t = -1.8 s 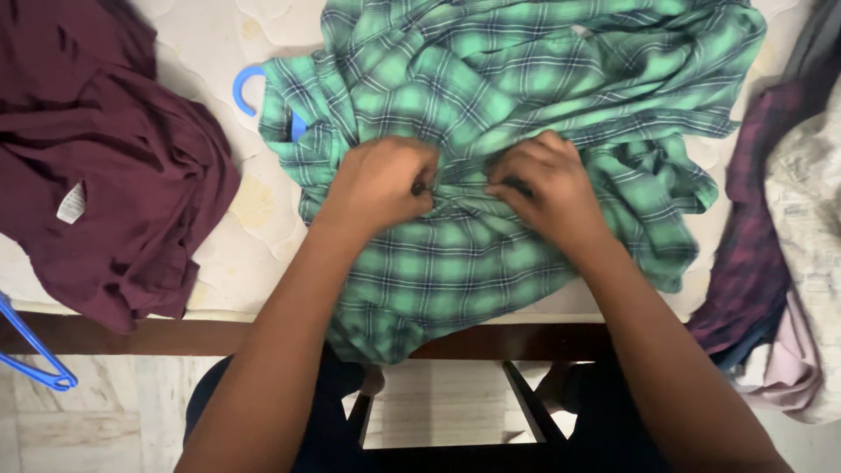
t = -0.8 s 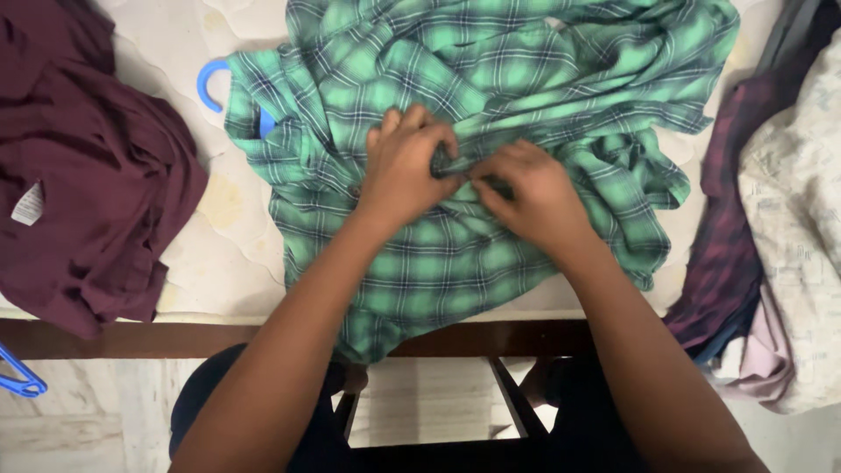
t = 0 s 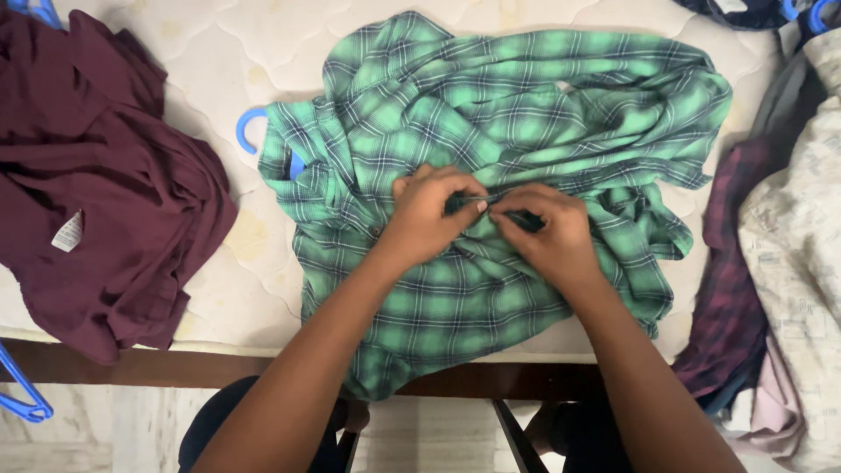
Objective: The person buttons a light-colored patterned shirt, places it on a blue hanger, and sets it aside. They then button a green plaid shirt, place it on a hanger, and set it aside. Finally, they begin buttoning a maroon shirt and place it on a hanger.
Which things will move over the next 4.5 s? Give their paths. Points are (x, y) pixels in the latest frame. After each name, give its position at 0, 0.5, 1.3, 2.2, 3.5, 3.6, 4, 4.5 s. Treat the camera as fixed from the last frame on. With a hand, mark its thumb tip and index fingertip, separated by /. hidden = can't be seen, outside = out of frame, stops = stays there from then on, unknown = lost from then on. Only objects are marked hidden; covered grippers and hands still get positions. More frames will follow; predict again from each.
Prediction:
green plaid shirt: (486, 177) (491, 177) (492, 176) (490, 170) (467, 185) (466, 185) (471, 185) (473, 185)
left hand: (483, 211)/(482, 200) (484, 199)/(484, 188) (481, 187)/(483, 183) (484, 201)/(493, 193) (399, 231)/(416, 205) (405, 235)/(422, 198) (449, 215)/(457, 193) (435, 213)/(463, 194)
right hand: (497, 220)/(498, 207) (499, 211)/(500, 199) (503, 208)/(503, 195) (504, 206)/(507, 168) (491, 228)/(497, 222) (488, 227)/(490, 218) (481, 243)/(483, 221) (500, 226)/(489, 218)

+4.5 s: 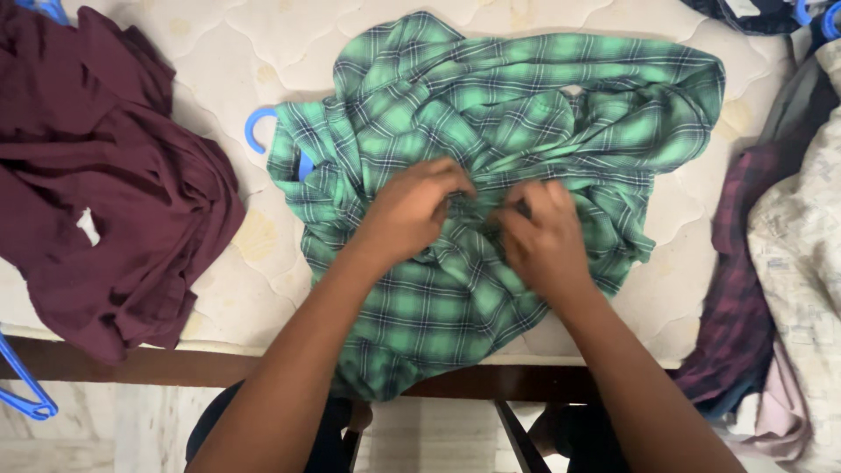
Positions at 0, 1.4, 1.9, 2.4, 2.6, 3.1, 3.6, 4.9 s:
green plaid shirt: (480, 181) (475, 174) (481, 176) (487, 175) (486, 173) (490, 173) (487, 165) (467, 182)
left hand: (439, 210)/(468, 191) (468, 190)/(473, 170) (478, 201)/(482, 174) (472, 201)/(483, 184) (473, 199)/(483, 184) (478, 207)/(484, 175) (487, 222)/(493, 185) (416, 220)/(402, 208)
right hand: (505, 223)/(495, 215) (475, 223)/(471, 209) (493, 209)/(494, 201) (490, 214)/(493, 204) (491, 215)/(491, 207) (495, 214)/(492, 209) (504, 208)/(502, 202) (502, 213)/(502, 201)

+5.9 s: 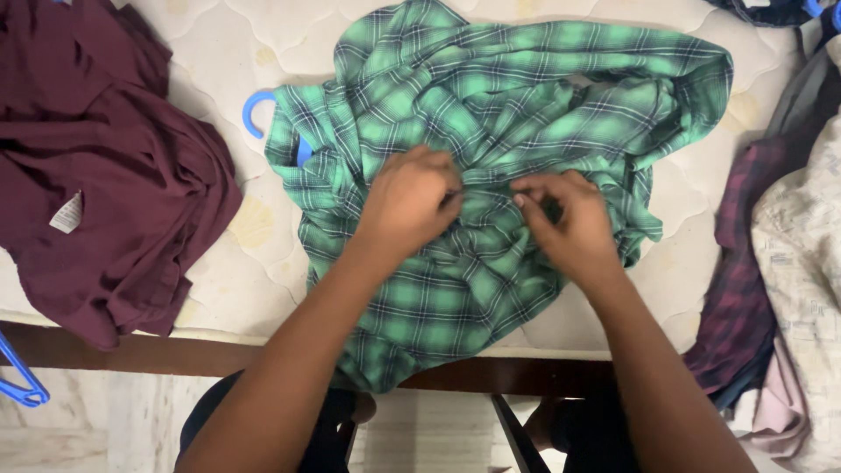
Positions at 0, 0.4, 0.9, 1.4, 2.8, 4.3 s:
green plaid shirt: (480, 173) (476, 172) (478, 166) (489, 163) (480, 158) (476, 156)
left hand: (457, 203)/(451, 198) (459, 218)/(434, 210) (478, 200)/(487, 177) (479, 187)/(482, 171) (492, 195)/(491, 183) (501, 209)/(505, 182)
right hand: (516, 201)/(516, 190) (517, 207)/(512, 207) (496, 229)/(506, 221) (505, 218)/(509, 209) (509, 206)/(513, 195) (517, 199)/(523, 187)

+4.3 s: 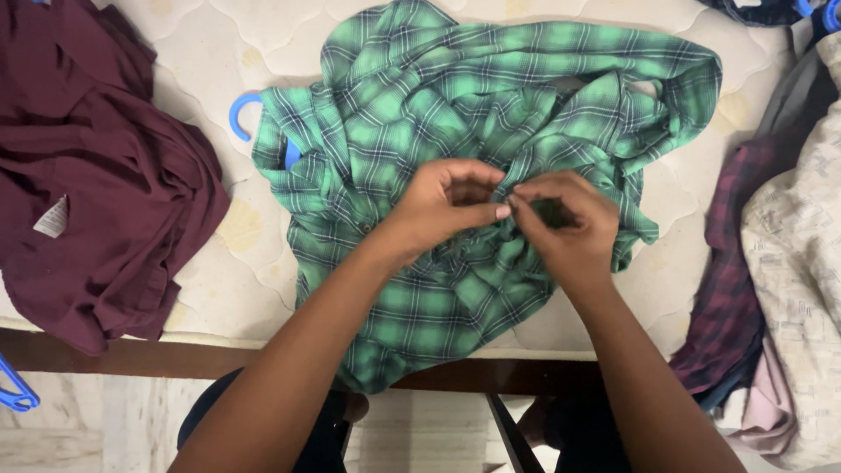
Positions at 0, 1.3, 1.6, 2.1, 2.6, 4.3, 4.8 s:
green plaid shirt: (473, 155) (476, 152) (481, 147) (480, 152) (476, 153) (468, 174) (652, 236)
blue plastic hanger: (292, 154) (292, 154) (292, 154) (292, 154) (292, 154) (306, 143) (664, 180)
left hand: (499, 209)/(502, 181) (496, 186)/(495, 178) (499, 192)/(497, 181) (488, 184)/(500, 180) (489, 193)/(501, 186) (261, 120)/(245, 107) unknown
right hand: (515, 198)/(521, 186) (508, 214)/(507, 202) (512, 205)/(517, 193) (513, 204)/(516, 191) (512, 204)/(512, 193) (606, 176)/(620, 179) outside

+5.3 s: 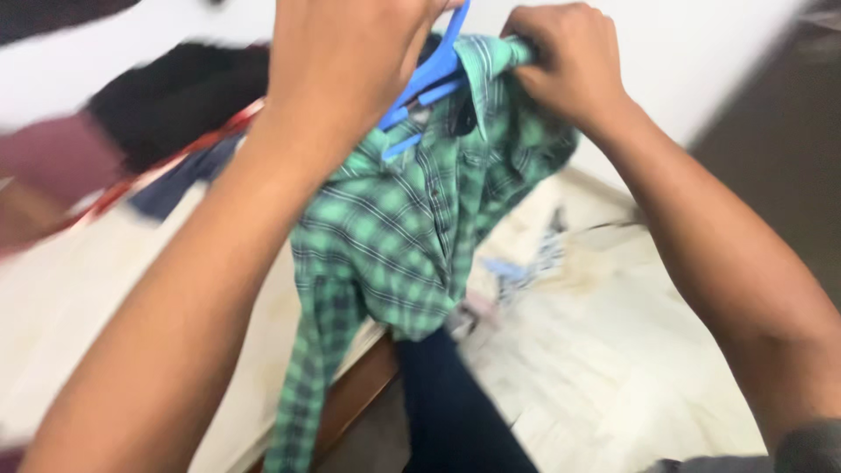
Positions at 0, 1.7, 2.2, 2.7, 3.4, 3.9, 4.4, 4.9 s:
green plaid shirt: (420, 197) hidden (379, 188) stops
blue plastic hanger: (431, 76) hidden (351, 69) (351, 69) (351, 69) (351, 69) (351, 69) hidden
maroon shirt: (13, 460) (13, 460) (13, 460) outside (163, 352) (295, 211) (201, 305) (222, 305)
left hand: (428, 17)/(417, 2) (259, 167)/(234, 148) outside outside (323, 313)/(303, 280) (268, 309)/(250, 292) (203, 320)/(154, 320) (177, 362)/(160, 370)

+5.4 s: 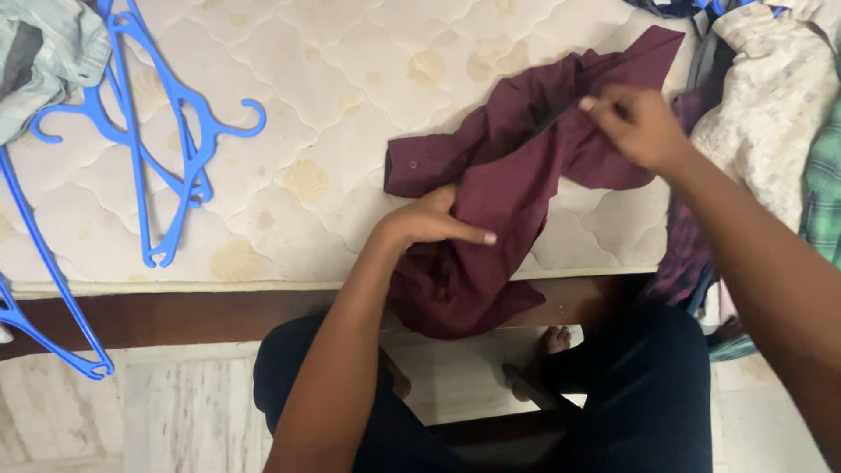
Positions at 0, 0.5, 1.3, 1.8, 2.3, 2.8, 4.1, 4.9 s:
maroon shirt: (513, 191) (554, 178) (514, 209) (520, 148) (551, 148) (427, 122) (441, 133) (447, 116)
blue plastic hanger: (181, 129) (181, 129) (181, 129) (181, 129) (181, 129) (181, 129) (181, 129) (193, 76)
left hand: (492, 240)/(473, 199) (450, 216)/(455, 176) (372, 119)/(399, 97) (455, 140)/(445, 111) (380, 146)/(380, 128) (264, 128)/(244, 113) (300, 151)/(282, 119) (180, 97)/(194, 94)
right hand: (588, 107)/(605, 122) (814, 22)/(773, 21) (455, 167)/(480, 159) outside/(507, 8) (642, 144)/(637, 129) (427, 179)/(421, 126) (559, 153)/(563, 135) (482, 95)/(493, 66)

